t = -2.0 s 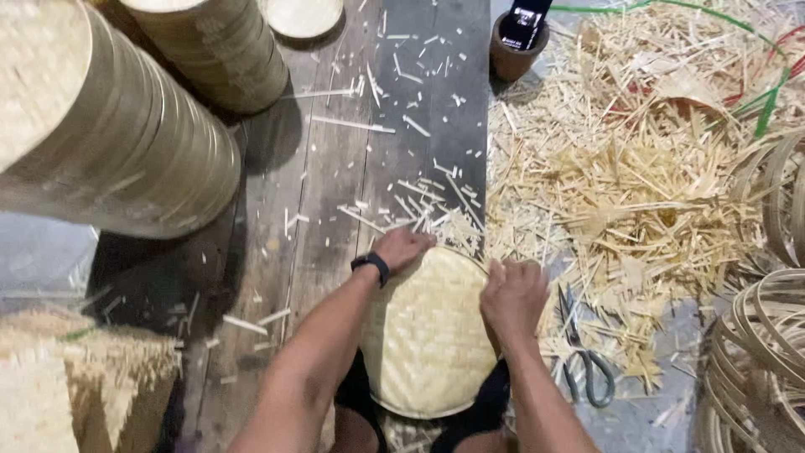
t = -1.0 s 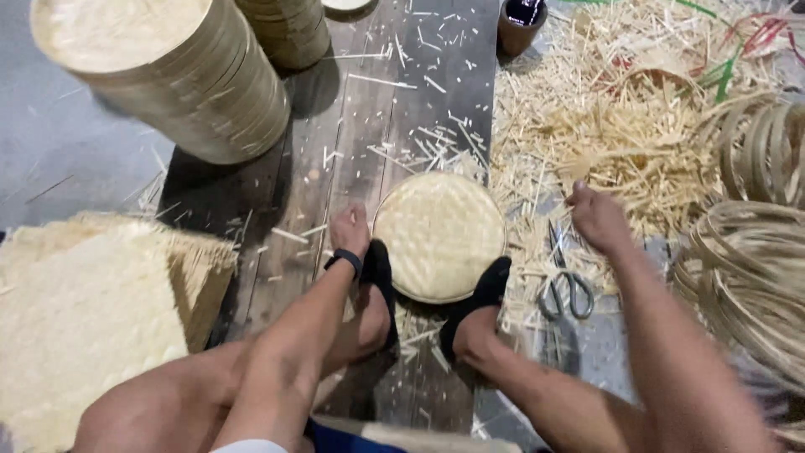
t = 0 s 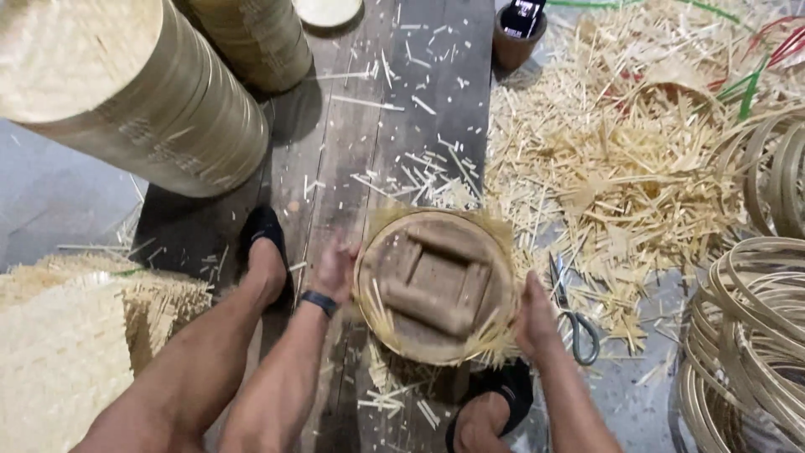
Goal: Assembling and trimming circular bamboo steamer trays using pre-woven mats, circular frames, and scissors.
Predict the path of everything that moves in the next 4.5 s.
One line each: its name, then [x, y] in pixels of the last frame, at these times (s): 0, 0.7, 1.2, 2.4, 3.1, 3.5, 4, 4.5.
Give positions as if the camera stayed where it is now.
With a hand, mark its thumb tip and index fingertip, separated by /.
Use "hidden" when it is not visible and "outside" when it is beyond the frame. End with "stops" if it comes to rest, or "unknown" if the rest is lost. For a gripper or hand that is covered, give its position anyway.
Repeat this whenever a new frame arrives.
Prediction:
round wooden mold: [436, 281] [436, 288] [432, 286] [441, 297] [431, 291] [433, 299] [433, 299] [429, 292]
metal scissors: [570, 317] [567, 324] [512, 309] [512, 281] [528, 297] [532, 302] [535, 300] [521, 291]
left hand: [337, 230]/[353, 233] [473, 272]/[436, 245] [471, 297]/[456, 255] [451, 332]/[474, 292] [465, 328]/[444, 282] [452, 343]/[449, 290] [465, 333]/[448, 276] [466, 328]/[446, 264]
right hand: [534, 273]/[501, 275] [562, 351]/[574, 340] [508, 321]/[534, 320] [516, 295]/[542, 281] [542, 306]/[552, 304] [546, 310]/[549, 294] [537, 311]/[553, 313] [535, 315]/[544, 302]

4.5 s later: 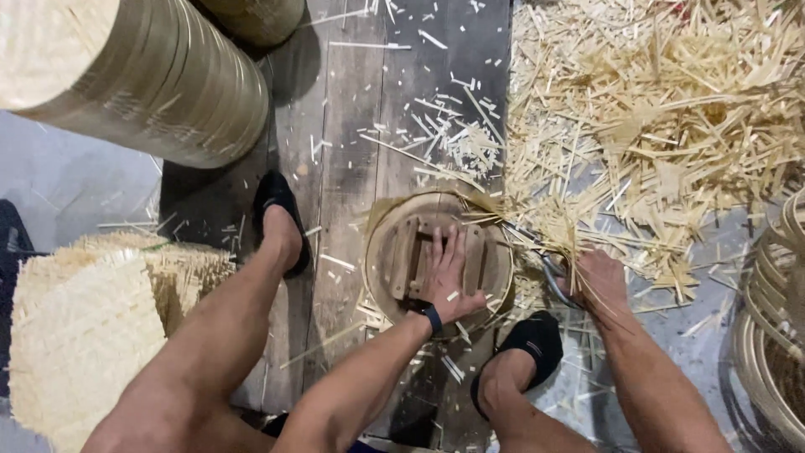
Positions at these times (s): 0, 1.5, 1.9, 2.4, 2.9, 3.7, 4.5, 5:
round wooden mold: [439, 262] [440, 264] [445, 262] [447, 267] [445, 269] [447, 278] [438, 279] [445, 264]
metal scissors: [545, 255] [521, 251] [534, 250] [526, 242] [520, 240] [592, 268] stops
left hand: [480, 297]/[456, 232] [495, 294]/[457, 247] [487, 312]/[465, 254] [459, 327]/[467, 268] [435, 326]/[464, 283] [488, 208]/[482, 204] [394, 221]/[386, 219] [388, 307]/[380, 306]
right hand: [560, 280]/[571, 266] [527, 264]/[558, 239] [549, 259]/[568, 254] [532, 264]/[562, 244] [536, 264]/[558, 247] [514, 280]/[516, 279] [502, 305]/[502, 304] [499, 309]/[499, 312]

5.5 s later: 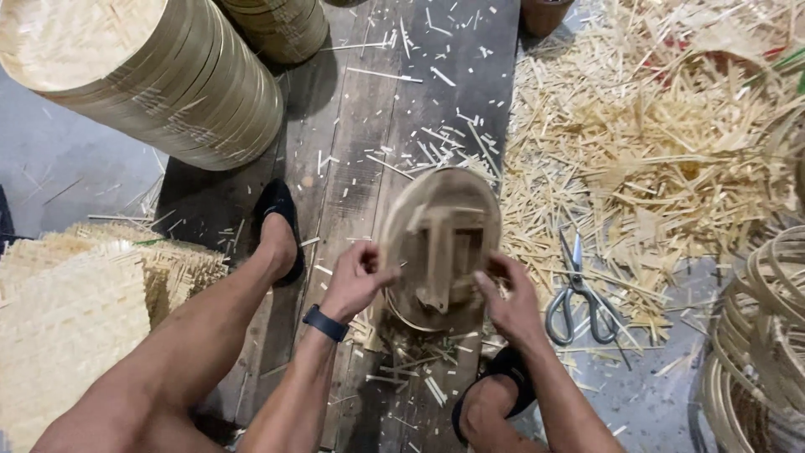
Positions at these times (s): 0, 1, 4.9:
round woven bamboo tray: [438, 252] [432, 232] [37, 13]
square woven bamboo mat: [69, 337] [69, 337] outside
left hand: [394, 274]/[380, 263] [369, 166]/[365, 172] outside
right hand: [482, 277]/[504, 257] [517, 302]/[485, 297] unknown

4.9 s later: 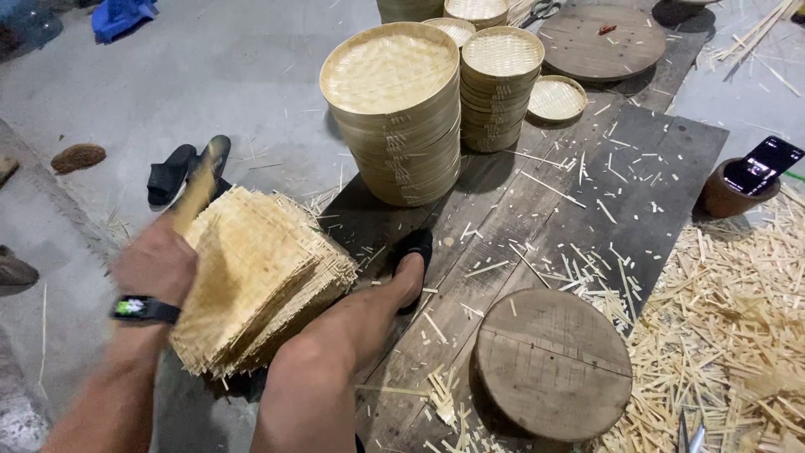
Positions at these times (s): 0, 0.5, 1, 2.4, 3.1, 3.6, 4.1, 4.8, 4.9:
square woven bamboo mat: [195, 195] [549, 373] [541, 365] [525, 358] [546, 360] stops
thin bamboo hoop: hidden hidden hidden hidden outside [605, 353] [569, 337] [544, 365] [544, 365]
left hand: [183, 233]/[186, 224] [494, 430]/[521, 414] [477, 319]/[457, 314] [477, 320]/[460, 294] [645, 364]/[653, 309] [500, 269]/[501, 293] [493, 267]/[497, 286] [476, 319]/[476, 306] [475, 318]/[477, 308]

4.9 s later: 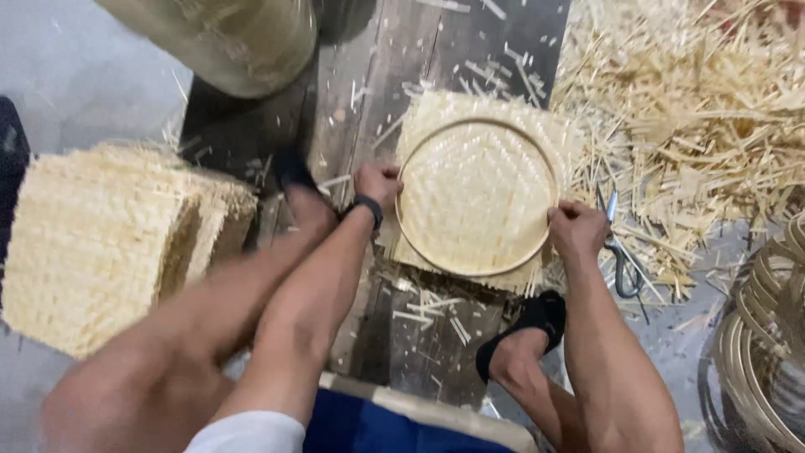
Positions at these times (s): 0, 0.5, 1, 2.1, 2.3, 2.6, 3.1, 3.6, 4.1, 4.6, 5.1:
metal scissors: [614, 247] [614, 247] [614, 247] [614, 247] [614, 247] [614, 247] [614, 247] [614, 247] [614, 247] [597, 271] [559, 237]
square woven bamboo mat: [479, 193] [479, 193] [479, 193] [466, 205] [467, 198] [469, 199] [467, 182] [474, 201] [473, 228] stops
thin bamboo hoop: [478, 198] [477, 195] [477, 192] [465, 209] [466, 202] [468, 202] [467, 185] [474, 203] [473, 228] stops
left hand: [400, 182]/[397, 171] [400, 182]/[398, 175] [422, 146]/[416, 128] [475, 120]/[466, 130] [470, 109]/[458, 120] [433, 120]/[425, 139] [391, 141]/[384, 143] [389, 158]/[401, 167] [399, 155]/[411, 167] [526, 209]/[470, 170] [518, 241]/[505, 186]
right hand: [553, 210]/[560, 205] [553, 206]/[561, 202] [506, 214]/[528, 189] [527, 134]/[533, 144] [535, 145]/[527, 166] [557, 149]/[551, 167] [647, 221]/[646, 235] [573, 199]/[545, 197] [569, 236]/[550, 235] [585, 297]/[599, 286] [554, 252]/[582, 249]

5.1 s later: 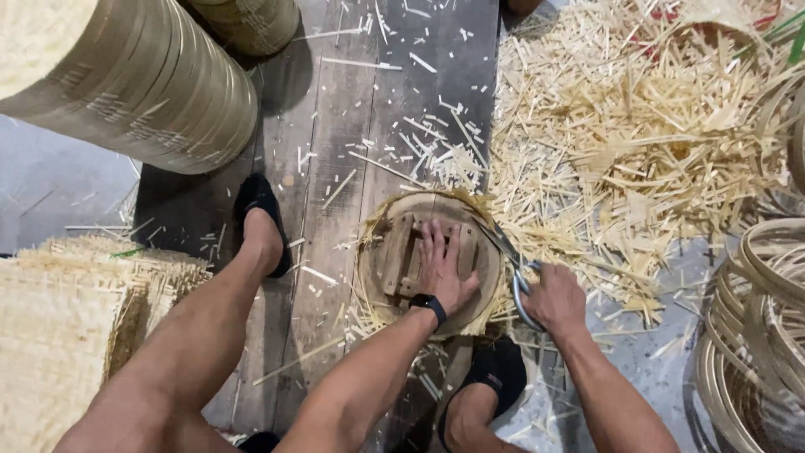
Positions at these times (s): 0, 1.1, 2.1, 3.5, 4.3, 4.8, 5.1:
round wooden mold: [429, 262] [435, 271] [427, 279] [441, 261] [435, 257] [436, 259] [442, 261]
metal scissors: [517, 267] [519, 253] [530, 273] [538, 260] [531, 266] [529, 255] [548, 265]
square woven bamboo mat: [429, 264] [435, 274] [427, 281] [441, 261] [435, 257] [437, 256] [443, 259]
thin bamboo hoop: [429, 264] [435, 274] [427, 281] [441, 261] [435, 257] [437, 259] [442, 261]
left hand: [476, 275]/[454, 224] [453, 316]/[481, 265] [453, 335]/[448, 271] [473, 306]/[463, 235] [448, 310]/[470, 249] [487, 276]/[441, 239] [488, 297]/[453, 244]
right hand: [513, 283]/[543, 276] [521, 275]/[548, 260] [540, 277]/[549, 273] [538, 281]/[564, 268] [540, 280]/[556, 269] [528, 271]/[556, 256] [552, 278]/[561, 263]

